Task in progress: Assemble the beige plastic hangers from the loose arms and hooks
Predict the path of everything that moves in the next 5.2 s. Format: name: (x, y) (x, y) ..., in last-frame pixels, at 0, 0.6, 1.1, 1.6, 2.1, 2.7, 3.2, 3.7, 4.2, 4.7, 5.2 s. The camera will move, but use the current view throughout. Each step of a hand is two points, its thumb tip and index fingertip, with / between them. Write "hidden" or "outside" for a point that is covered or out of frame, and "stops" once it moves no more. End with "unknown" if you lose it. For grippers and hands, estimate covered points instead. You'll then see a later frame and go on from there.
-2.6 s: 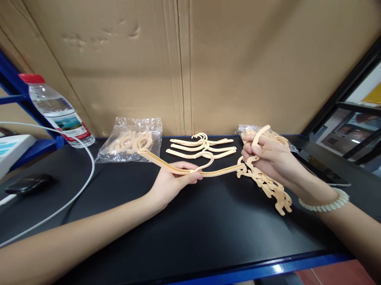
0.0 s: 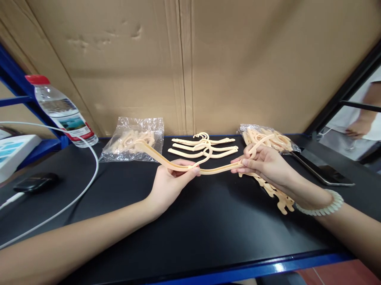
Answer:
beige plastic hanger: (192, 169) (193, 166) (194, 164) (190, 160) (189, 158) (190, 176) (191, 182) (192, 202) (192, 203) (200, 180) (200, 179)
small beige plastic hook: (253, 150) (254, 148) (255, 146) (249, 144) (258, 145) (253, 171) (247, 176) (247, 179) (244, 181) (248, 170) (248, 170)
left hand: (200, 169)/(198, 167) (199, 166)/(197, 166) (198, 163)/(196, 162) (194, 159)/(192, 160) (194, 158)/(191, 157) (194, 174)/(192, 175) (190, 180)/(189, 178) (181, 211)/(178, 183) (177, 210)/(190, 196) (181, 182)/(186, 184) (173, 179)/(183, 181)
right hand: (237, 161)/(248, 158) (238, 157)/(247, 157) (241, 157)/(247, 155) (254, 141)/(253, 141) (246, 183)/(239, 163) (268, 185)/(261, 179) (277, 168)/(270, 166) (259, 143)/(254, 147) (243, 199)/(235, 186) (243, 176)/(244, 177) (244, 175)/(244, 177)

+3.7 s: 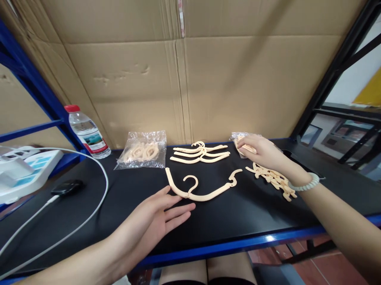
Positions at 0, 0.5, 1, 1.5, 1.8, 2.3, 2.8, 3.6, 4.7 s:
beige plastic hanger: (190, 195) (191, 197) (198, 180) stops
small beige plastic hook: (233, 176) (234, 179) (238, 170) (237, 170) stops
left hand: (182, 197)/(180, 182) (179, 202)/(190, 191) (182, 181)/(187, 183) (176, 179)/(184, 181) (174, 178)/(184, 175) (172, 173)/(178, 172) (171, 173)/(177, 173) (172, 173)/(178, 174) (181, 161)/(181, 163)
right hand: (241, 148)/(239, 151) (231, 192)/(225, 183) (232, 175)/(233, 176) (232, 174)/(234, 176) (235, 169)/(234, 168) (247, 151)/(248, 156) (247, 151)/(251, 156) (253, 143)/(254, 147) (251, 143)/(251, 147)

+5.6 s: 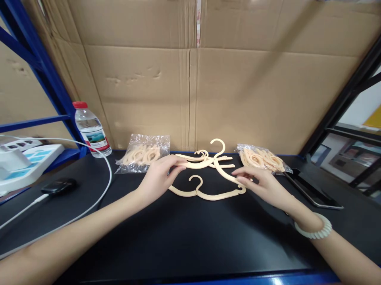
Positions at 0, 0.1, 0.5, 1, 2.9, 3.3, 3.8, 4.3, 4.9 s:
beige plastic hanger: (214, 162) (214, 160) (214, 159) (194, 183) (186, 180) (180, 178) (177, 175) (174, 173) (173, 175)
small beige plastic hook: hidden hidden hidden hidden (270, 153) (240, 174) (238, 165) (233, 172) (233, 175)
left hand: (185, 165)/(187, 165) (184, 168)/(186, 166) (189, 173)/(186, 159) (210, 200)/(211, 194) (203, 194)/(204, 195) (197, 191)/(198, 188) (193, 188)/(194, 184) (190, 185)/(191, 183) (192, 187)/(192, 184)
right hand: (237, 176)/(232, 175) (234, 182)/(229, 180) (231, 185)/(231, 190) (218, 208)/(213, 209) (276, 158)/(275, 159) (232, 177)/(240, 174) (230, 178)/(232, 183) (227, 180)/(223, 189) (225, 187)/(225, 187)

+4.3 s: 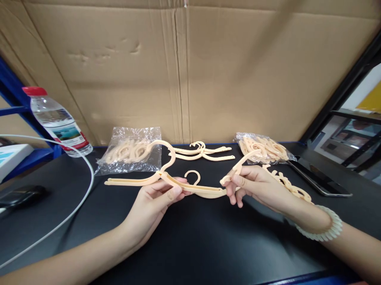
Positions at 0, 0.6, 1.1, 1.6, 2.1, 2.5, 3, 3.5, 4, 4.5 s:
beige plastic hanger: (162, 174) (161, 178) (163, 181) (164, 185) (163, 184) (163, 184) (161, 183) (159, 184) (178, 168) (189, 161)
small beige plastic hook: (237, 168) (236, 171) (230, 175) (229, 174) (234, 173) (239, 174) (242, 174) (235, 166) (249, 152) (252, 149)
left hand: (184, 187)/(186, 184) (187, 190)/(186, 185) (188, 195)/(188, 189) (188, 196)/(190, 191) (189, 197)/(191, 191) (189, 197)/(188, 196) (188, 193)/(186, 189) (187, 191)/(183, 191) (166, 166)/(165, 165) (157, 165)/(151, 152)
right hand: (230, 178)/(225, 188) (228, 187)/(227, 186) (225, 187)/(227, 190) (224, 189)/(231, 192) (225, 189)/(231, 188) (225, 188)/(232, 186) (224, 186)/(232, 187) (249, 155)/(249, 158) (262, 144)/(268, 148) (264, 142)/(270, 145)

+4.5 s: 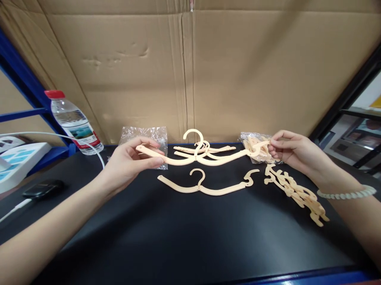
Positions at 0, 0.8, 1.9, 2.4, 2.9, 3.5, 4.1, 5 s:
beige plastic hanger: (195, 158) (199, 180) stops
small beige plastic hook: (256, 147) (250, 171) stops
pile of beige plastic hooks: (296, 192) (296, 192) (296, 192) (296, 192) (296, 192) (285, 184) (290, 192) (280, 185)
left hand: (165, 161)/(159, 149) (169, 182)/(164, 177) (162, 161)/(165, 160) (177, 185)/(182, 183) (208, 248)/(215, 252) (200, 239)/(218, 238) (204, 248)/(217, 248) (204, 247)/(215, 248)
right hand: (268, 141)/(274, 144) (258, 166)/(255, 168) (261, 151)/(257, 154) (218, 253)/(212, 248) (216, 245)/(216, 246) (266, 196)/(254, 175) (279, 206)/(279, 200) (274, 182)/(265, 181)

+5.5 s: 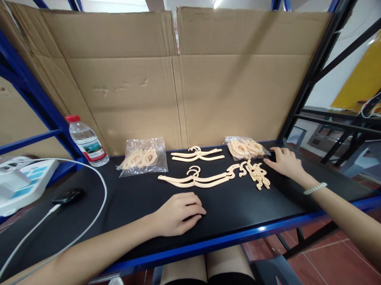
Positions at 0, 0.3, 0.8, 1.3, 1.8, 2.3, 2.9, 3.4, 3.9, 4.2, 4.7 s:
beige plastic hanger: (198, 157) (198, 157) (198, 157) (198, 157) (198, 157) (198, 157) (198, 158) (200, 152) (194, 162) (189, 170) (190, 173)
pile of beige plastic hooks: (256, 173) (256, 173) (256, 173) (256, 173) (251, 170) stops
black smartphone: (279, 157) (281, 154) (287, 152) stops
left hand: (199, 216)/(207, 216) (198, 215)/(207, 216) (198, 214)/(207, 214) (199, 214)/(207, 215) (199, 214)/(207, 214) (195, 196)/(202, 195) (184, 161)/(184, 156) (175, 157)/(175, 153) (195, 174)/(194, 162) (201, 179)/(201, 177) (202, 182)/(203, 180)
right hand: (264, 158)/(269, 154) (277, 158)/(283, 155) (234, 149)/(234, 139) (240, 146)/(237, 138) (246, 185)/(240, 168) (238, 164)/(236, 164) (213, 159)/(218, 161) (225, 159)/(221, 160) (217, 175)/(213, 175) (214, 187)/(208, 183) (234, 161)/(232, 160)

